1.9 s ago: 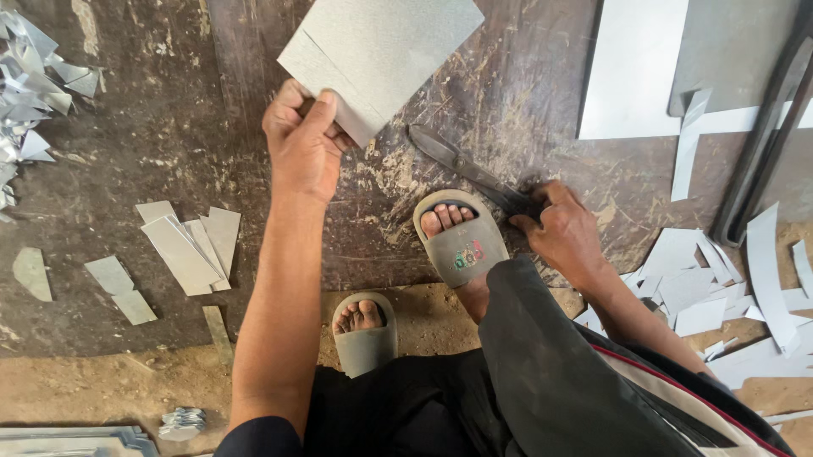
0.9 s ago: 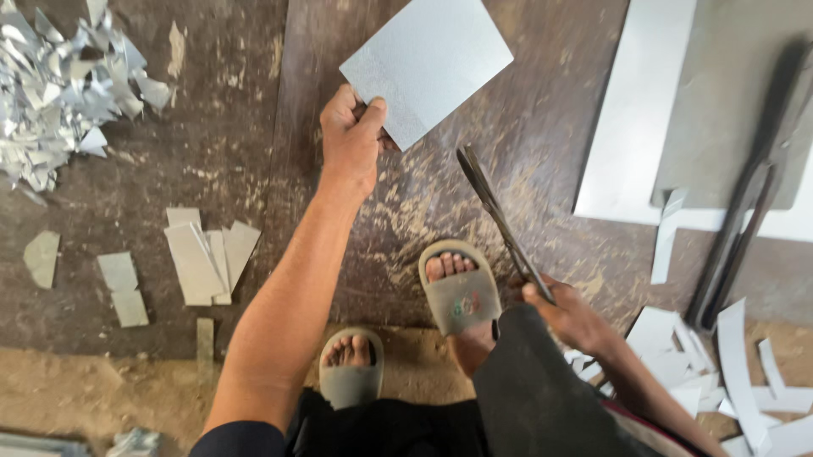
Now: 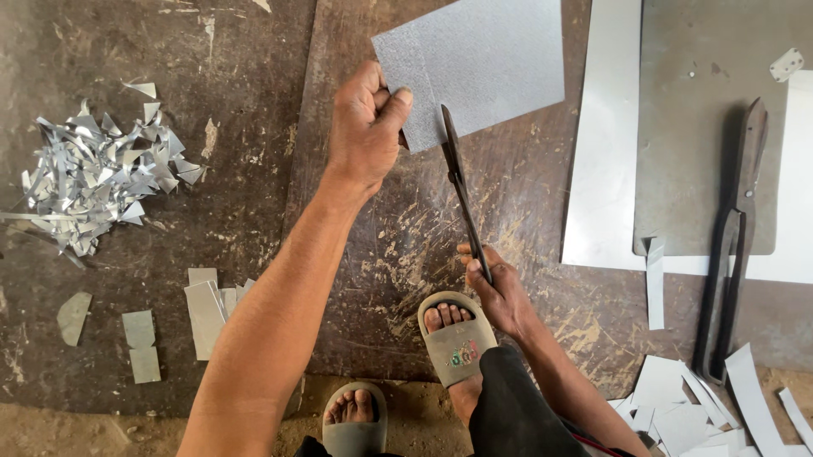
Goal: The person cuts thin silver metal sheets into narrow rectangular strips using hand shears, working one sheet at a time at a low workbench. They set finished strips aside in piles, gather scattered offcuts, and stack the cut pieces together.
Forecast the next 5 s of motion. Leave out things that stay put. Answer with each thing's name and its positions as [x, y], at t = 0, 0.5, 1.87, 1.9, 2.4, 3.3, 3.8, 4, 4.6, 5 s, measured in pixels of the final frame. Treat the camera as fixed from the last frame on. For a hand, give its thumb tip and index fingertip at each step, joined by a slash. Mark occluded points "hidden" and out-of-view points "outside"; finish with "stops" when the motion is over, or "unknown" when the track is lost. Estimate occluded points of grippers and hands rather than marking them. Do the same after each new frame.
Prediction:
small dark hand shears: [464, 198] [462, 198] [442, 202] [442, 201] [437, 196] [469, 270] [461, 276] stops
rectangular silver metal sheets: [470, 66] [477, 69] [467, 135] [467, 134] [470, 143] [451, 145] [451, 145] [451, 145] [453, 154] [442, 191]
narrow silver template strip: [408, 89] [412, 92] [413, 160] [413, 159] [415, 175] [203, 321] [280, 289] [414, 264] [490, 248] [471, 252]
left hand: [408, 94]/[390, 104] [412, 97]/[410, 98] [412, 161]/[410, 165] [412, 160]/[408, 166] [414, 173]/[415, 175] [193, 320]/[190, 318] [272, 294]/[260, 276] [407, 262]/[400, 243] [439, 175]/[425, 112] [420, 194]/[416, 187]
right hand: [472, 261]/[464, 250] [471, 253]/[464, 267] [447, 257]/[446, 271] [445, 254]/[445, 272] [445, 248]/[448, 265] [524, 295]/[537, 284] [498, 295]/[500, 279] [436, 284]/[437, 268] [493, 259]/[494, 259] [486, 270]/[487, 265]

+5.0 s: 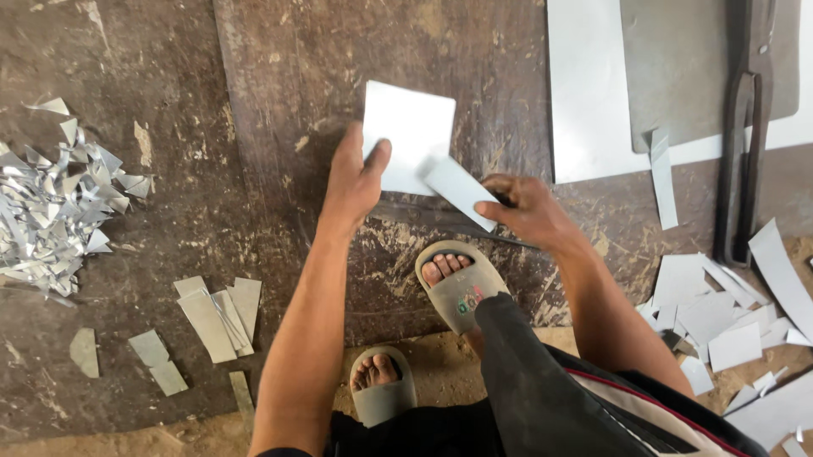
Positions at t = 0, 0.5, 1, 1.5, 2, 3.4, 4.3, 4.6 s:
small dark hand shears: [451, 226] [451, 226] [451, 226] [451, 226] [451, 226] [451, 226] [486, 236] [511, 245]
rectangular silver metal sheets: [408, 137] [437, 147] [430, 153] [431, 157] [430, 152] [438, 134] [349, 143] [364, 132]
narrow silver template strip: [461, 193] [433, 177] [430, 155] [432, 159] [427, 157] [412, 168] [338, 179] [356, 167]
left hand: [389, 145]/[385, 137] [416, 182]/[410, 161] [401, 170]/[397, 156] [389, 174]/[394, 158] [388, 169]/[390, 157] [410, 174]/[416, 165] [330, 174]/[336, 170] [349, 157]/[351, 145]
right hand: [480, 208]/[481, 202] [458, 180]/[462, 171] [470, 171]/[467, 173] [469, 171]/[463, 168] [473, 176]/[469, 176] [445, 194]/[439, 191] [537, 279]/[561, 276] [558, 277]/[592, 289]

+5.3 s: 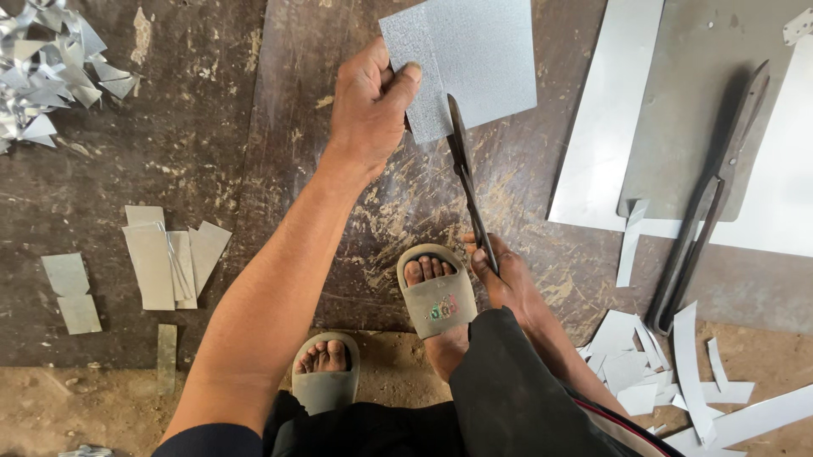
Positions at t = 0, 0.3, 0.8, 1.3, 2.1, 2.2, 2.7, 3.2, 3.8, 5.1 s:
small dark hand shears: [469, 190] [466, 184] [451, 171] [447, 174] [452, 171] [456, 169] [472, 178] [462, 172] [465, 174] [470, 165]
rectangular silver metal sheets: [462, 61] [464, 57] [457, 51] [462, 83] [469, 77] [471, 75] [486, 103] [470, 100] [479, 104] [449, 101]
narrow silver template strip: [415, 74] [415, 72] [409, 68] [415, 104] [418, 92] [421, 86] [442, 113] [430, 116] [439, 117] [447, 139]
left hand: [417, 68]/[411, 78] [420, 65]/[420, 72] [410, 64]/[414, 58] [414, 100]/[419, 87] [415, 97]/[403, 60] [420, 91]/[403, 57] [437, 113]/[434, 95] [426, 111]/[426, 92] [434, 116]/[438, 102] [440, 142]/[443, 132]
right hand: [475, 250]/[467, 240] [471, 242]/[464, 230] [459, 227]/[461, 239] [454, 231]/[460, 246] [458, 231]/[459, 240] [459, 229]/[463, 238] [471, 236]/[466, 234] [463, 230]/[466, 238] [460, 224]/[459, 228] [464, 231]/[456, 213]

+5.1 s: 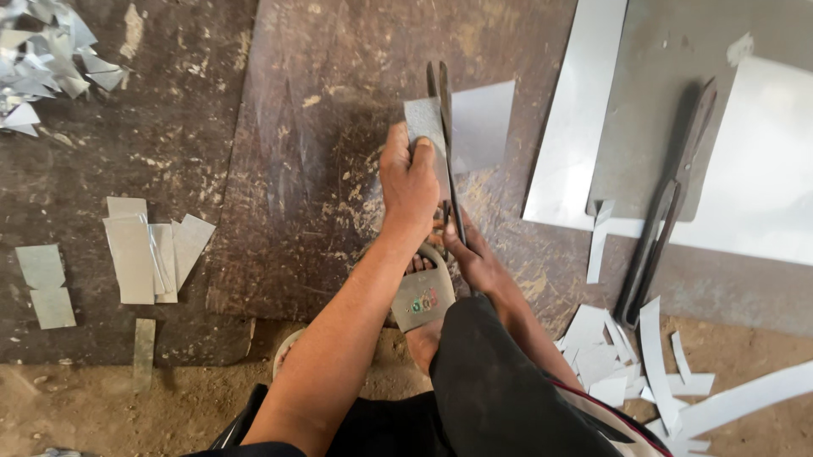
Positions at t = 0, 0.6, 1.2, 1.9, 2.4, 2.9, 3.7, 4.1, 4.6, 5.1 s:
small dark hand shears: [450, 165] [443, 169] [446, 230] stops
narrow silver template strip: [428, 140] [423, 141] [365, 115] [384, 165] [405, 196] [438, 226] [427, 241] [437, 250] [442, 255] [436, 258]
rectangular silver metal strips: [428, 142] [423, 143] [365, 115] [384, 165] [404, 196] [428, 223] [149, 246] [148, 257] [132, 253] [143, 248]
left hand: [422, 142]/[424, 133] [420, 144]/[426, 134] [357, 100]/[383, 92] [377, 151]/[392, 142] [403, 184]/[413, 172] [424, 222]/[438, 212] [164, 268]/[114, 260] [130, 264]/[131, 265] [122, 256]/[124, 257] [144, 253]/[137, 267]
right hand: [445, 229]/[438, 213] [434, 219]/[432, 214] [467, 281]/[485, 274] [430, 211]/[423, 194] [413, 213]/[409, 208] [426, 241]/[421, 238] [435, 250]/[433, 252] [443, 258]/[440, 262] [449, 262]/[449, 264] [444, 266]/[441, 269]

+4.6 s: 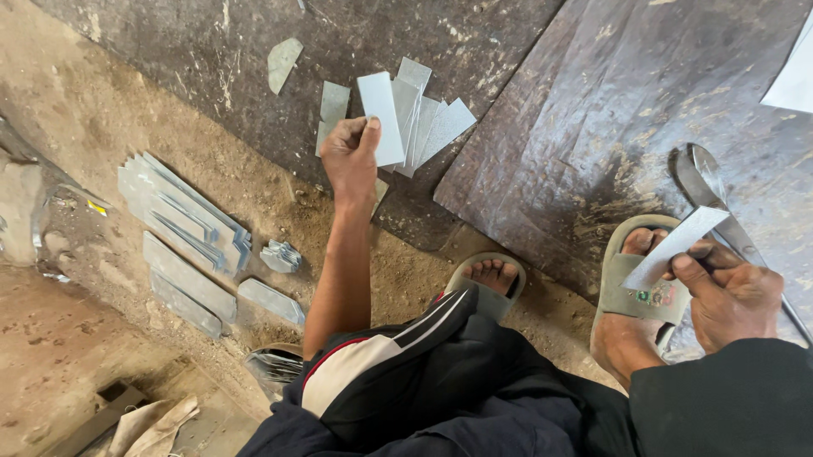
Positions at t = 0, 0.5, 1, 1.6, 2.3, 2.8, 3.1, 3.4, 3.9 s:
rectangular silver metal strips: [381, 118] [396, 117] [402, 118] [447, 125] [450, 133] [452, 134] [421, 118] [422, 122] [427, 140]
left hand: [374, 118]/[374, 119] [395, 122]/[384, 133] [398, 126]/[389, 123] [454, 142]/[441, 102] [452, 133]/[440, 117] [452, 139]/[447, 118] [435, 130]/[428, 100] [450, 135]/[436, 100] [421, 107]/[421, 106]
right hand: [680, 260]/[677, 262] [673, 262]/[665, 263] [672, 264]/[668, 269] [669, 263]/[668, 264] [667, 268]/[666, 262] [662, 267]/[662, 261] [667, 266]/[666, 265] stops

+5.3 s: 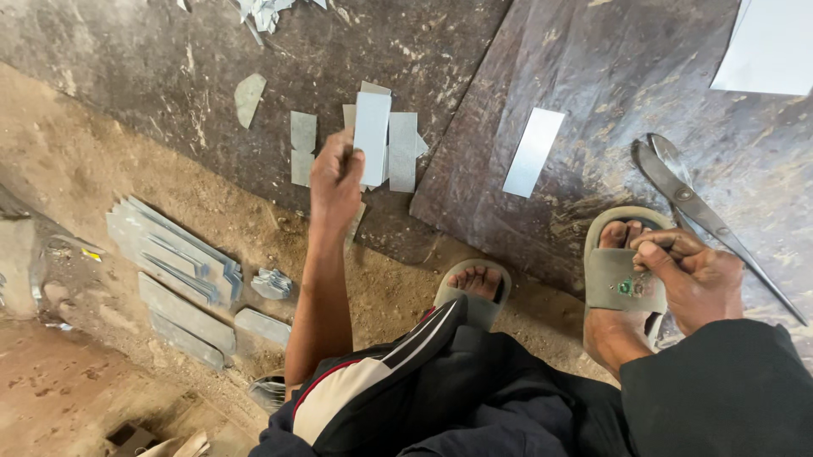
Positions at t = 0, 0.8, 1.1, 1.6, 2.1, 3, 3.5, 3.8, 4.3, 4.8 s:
rectangular silver metal sheets: [769, 44] [769, 44] [778, 1] [740, 69] [753, 152] outside [778, 113] [801, 91] [752, 113] [750, 96]
narrow silver template strip: [533, 152] [533, 152] [540, 134] [558, 115] [550, 132] [664, 74] [731, 131] [730, 106] [709, 118] [714, 97]
left hand: [358, 152]/[355, 129] [482, 170]/[479, 129] [519, 189]/[525, 143] [534, 155]/[550, 111] [509, 153]/[512, 134] [627, 35]/[612, 40] [649, 114]/[655, 90] [673, 90]/[683, 53] [642, 97]/[657, 85] [650, 87]/[654, 75]
right hand: [644, 249]/[638, 248] [727, 96]/[773, 100] [667, 75]/[716, 74] [715, 93]/[720, 88] [698, 172]/[694, 161] [735, 131]/[695, 129] [665, 137]/[639, 146] [743, 128]/[770, 105] [717, 151]/[716, 139] [712, 128]/[712, 127]

